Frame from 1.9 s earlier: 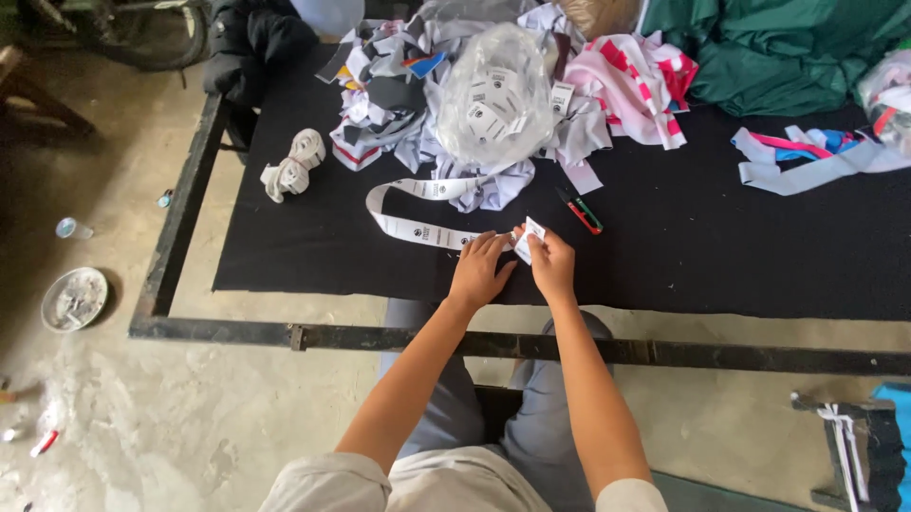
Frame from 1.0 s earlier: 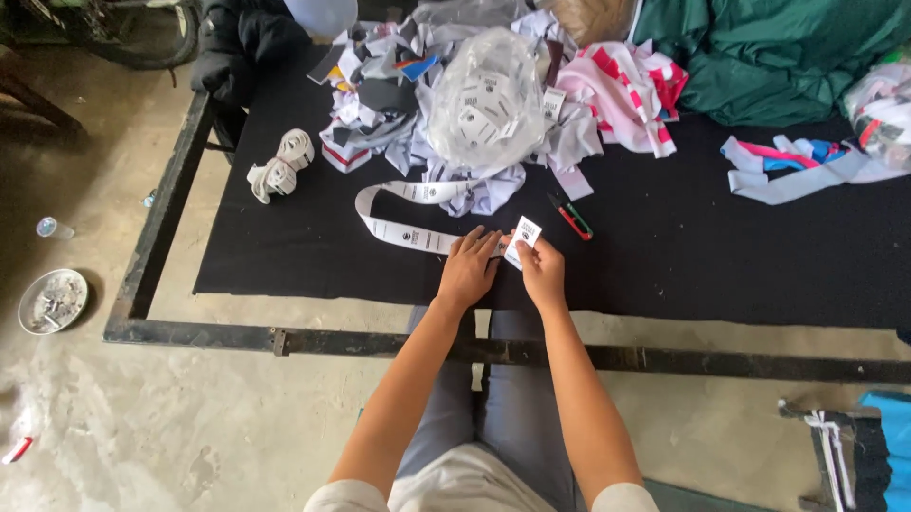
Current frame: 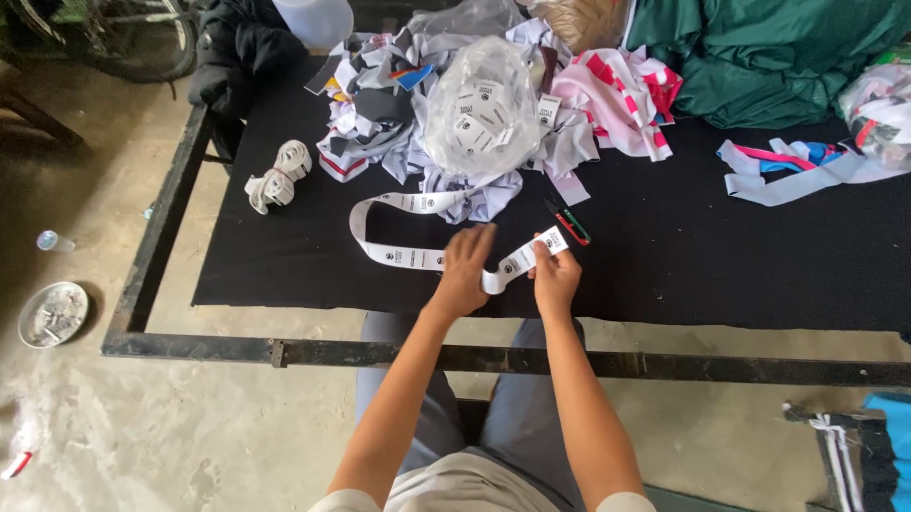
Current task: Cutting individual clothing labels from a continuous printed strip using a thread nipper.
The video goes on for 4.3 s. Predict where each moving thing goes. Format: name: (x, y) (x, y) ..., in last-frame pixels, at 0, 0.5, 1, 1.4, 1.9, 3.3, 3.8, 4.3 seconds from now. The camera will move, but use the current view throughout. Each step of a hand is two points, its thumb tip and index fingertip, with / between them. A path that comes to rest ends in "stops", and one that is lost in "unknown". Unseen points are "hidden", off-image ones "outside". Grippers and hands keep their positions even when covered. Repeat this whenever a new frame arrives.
white printed label strip: (401, 257) (398, 245) (398, 246) (400, 247) (388, 259) (404, 221) (395, 232) (420, 232)
left hand: (480, 286)/(492, 225) (502, 269)/(497, 248) (500, 264)/(495, 259) (493, 255)/(488, 251) (460, 245)/(458, 244) (419, 231)/(416, 232) (380, 238)/(385, 231) (478, 261)/(477, 258)
right hand: (536, 244)/(537, 235) (510, 251)/(513, 245) (514, 247)/(514, 242) (531, 227)/(530, 225) (537, 227)/(536, 229) (595, 220)/(587, 219) (579, 247)/(580, 244) (513, 257)/(500, 238)

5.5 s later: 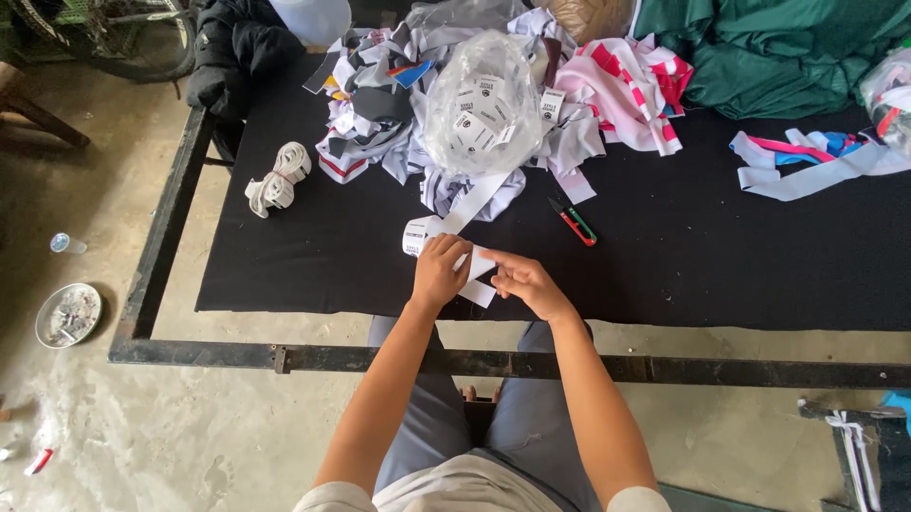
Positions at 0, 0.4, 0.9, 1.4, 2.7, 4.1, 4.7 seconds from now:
left hand: (473, 249)/(470, 252) (459, 242)/(457, 244) (410, 230)/(410, 222) (465, 266)/(483, 225) (459, 231)/(463, 240) (473, 248)/(464, 221) (396, 220)/(396, 220)
right hand: (493, 281)/(482, 252) (494, 283)/(478, 277) (542, 263)/(522, 261) (534, 261)/(496, 236) (495, 277)/(479, 258) (495, 270)/(481, 246) (611, 230)/(611, 211)

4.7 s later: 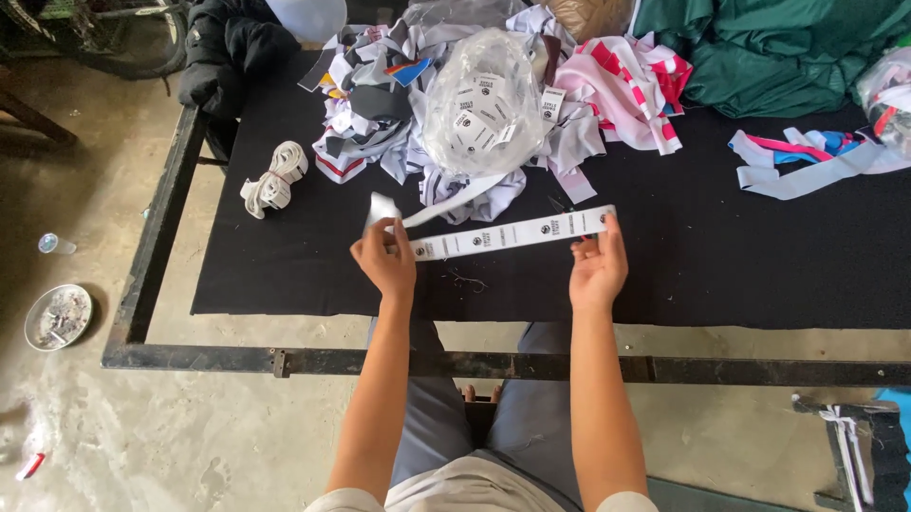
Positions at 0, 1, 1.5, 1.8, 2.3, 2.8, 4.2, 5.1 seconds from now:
white printed label strip: (427, 247) (400, 254) (397, 252) (399, 254) (400, 254) (396, 261) stops
red and green thread nipper: (580, 225) (580, 225) (580, 225) (580, 225) (580, 225) (557, 225) (541, 237) (528, 252)
left hand: (396, 221)/(397, 221) (504, 264)/(496, 259) (498, 254)/(495, 259) (496, 254)/(493, 246) (497, 257)/(491, 240) (465, 243)/(454, 214) (483, 258)/(480, 229) (483, 257)/(476, 226)
right hand: (612, 231)/(613, 212) (517, 255)/(512, 232) (514, 261)/(507, 241) (520, 258)/(511, 238) (566, 242)/(568, 215) (548, 254)/(557, 244) (556, 263)/(553, 247) (541, 254)/(527, 248)

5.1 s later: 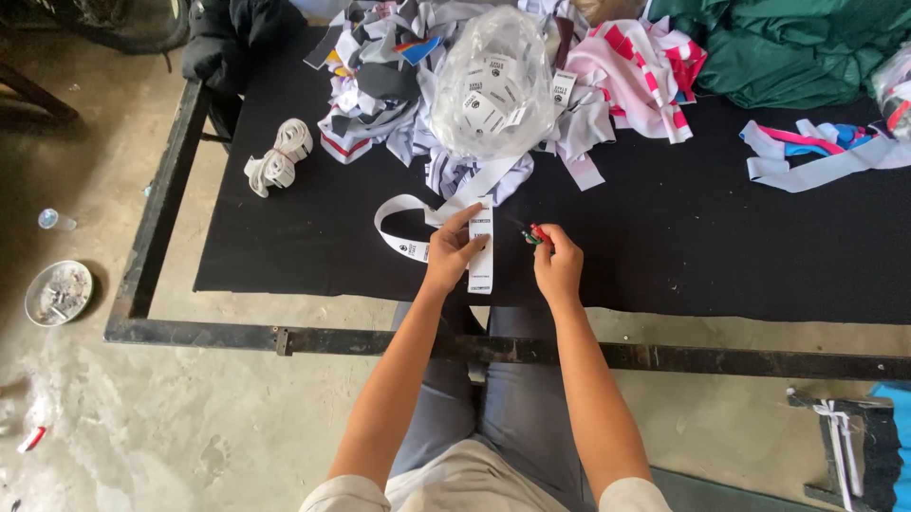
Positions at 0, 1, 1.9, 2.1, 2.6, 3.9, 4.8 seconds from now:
red and green thread nipper: (535, 235) (519, 244) (518, 245) (518, 244) (516, 243) (517, 243) (523, 238)
left hand: (488, 240)/(482, 209) (501, 254)/(496, 213) stops
right hand: (546, 239)/(532, 233) (516, 246)/(522, 245) (517, 247)/(523, 246) (517, 247)/(523, 247) (517, 247)/(524, 247) (518, 246)/(524, 248) (523, 242)/(529, 244)

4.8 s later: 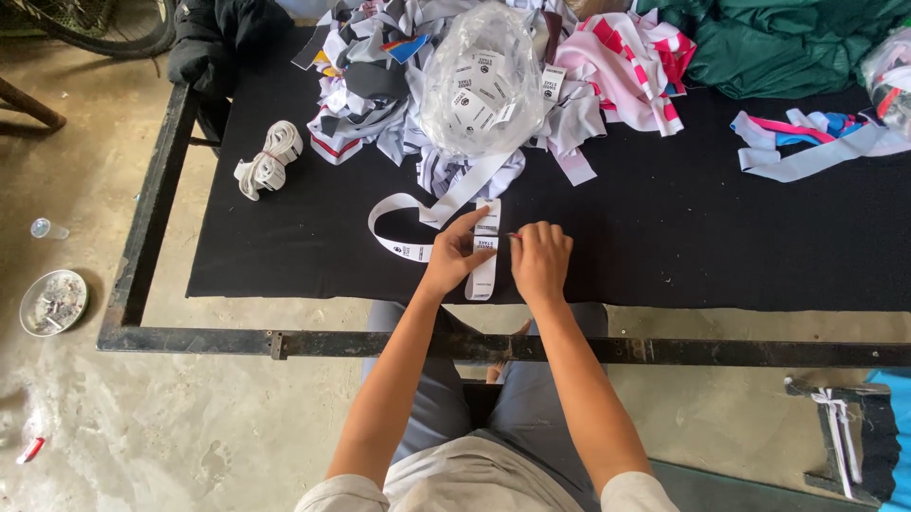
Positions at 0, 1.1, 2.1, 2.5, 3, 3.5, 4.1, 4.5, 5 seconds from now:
red and green thread nipper: (514, 235) (569, 215) (569, 215) (569, 215) (562, 209) (542, 221) (537, 226) (534, 231) (526, 226)
short white label piece: hidden (530, 215) (503, 237) (500, 246) (491, 235) (467, 232) stops
left hand: (494, 252)/(488, 209) (433, 214)/(407, 188) (496, 243)/(501, 229) (510, 251)/(503, 218) (494, 241)/(487, 213) (473, 226)/(473, 218) (482, 235)/(472, 216) (482, 232)/(480, 224) (481, 231)/(480, 222)
right hand: (514, 239)/(521, 240) (529, 226)/(531, 225) (517, 232)/(514, 232) (524, 235)/(512, 236) (546, 223)/(548, 208) (547, 236)/(552, 221) (533, 236)/(551, 222) (527, 229)/(532, 224) (533, 228)/(524, 232)

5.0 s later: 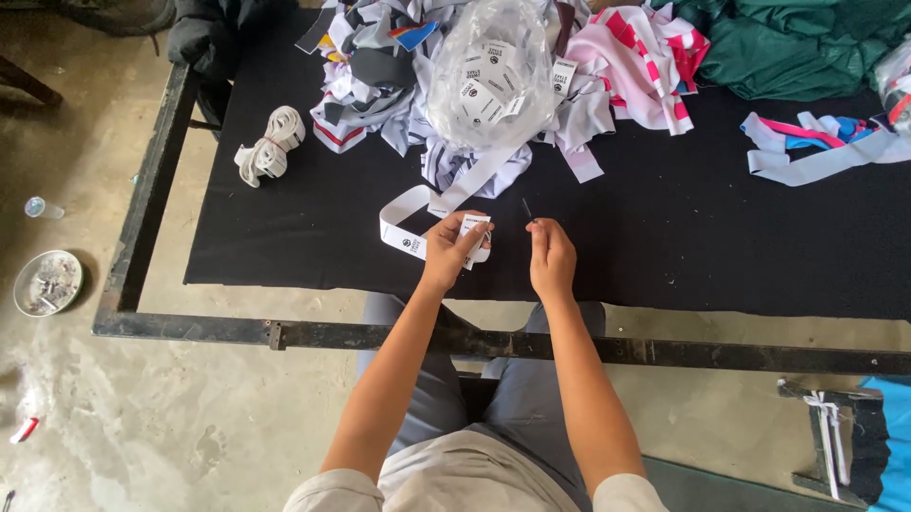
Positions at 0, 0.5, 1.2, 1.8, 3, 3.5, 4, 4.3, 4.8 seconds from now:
red and green thread nipper: (531, 222) (520, 230) (516, 236) (511, 237) (511, 235) (509, 239) (509, 238) (517, 232) (526, 242)
short white label piece: (475, 232) (477, 231) (477, 231) (482, 235) (484, 235) (485, 237) (487, 236) (487, 235) (496, 236)
left hand: (486, 225)/(486, 216) (486, 226)/(489, 225) (487, 223)/(494, 229) (493, 232)/(497, 238) (492, 233)/(497, 237) (495, 236)/(499, 241) (496, 235)/(500, 240) (495, 233)/(499, 243) (505, 240)/(508, 233)
right hand: (538, 224)/(529, 228) (524, 231)/(518, 234) (523, 236)/(518, 249) (512, 237)/(513, 247) (516, 235)/(516, 248) (511, 236)/(512, 247) (510, 235)/(514, 247) (521, 233)/(518, 244) (508, 241)/(513, 235)

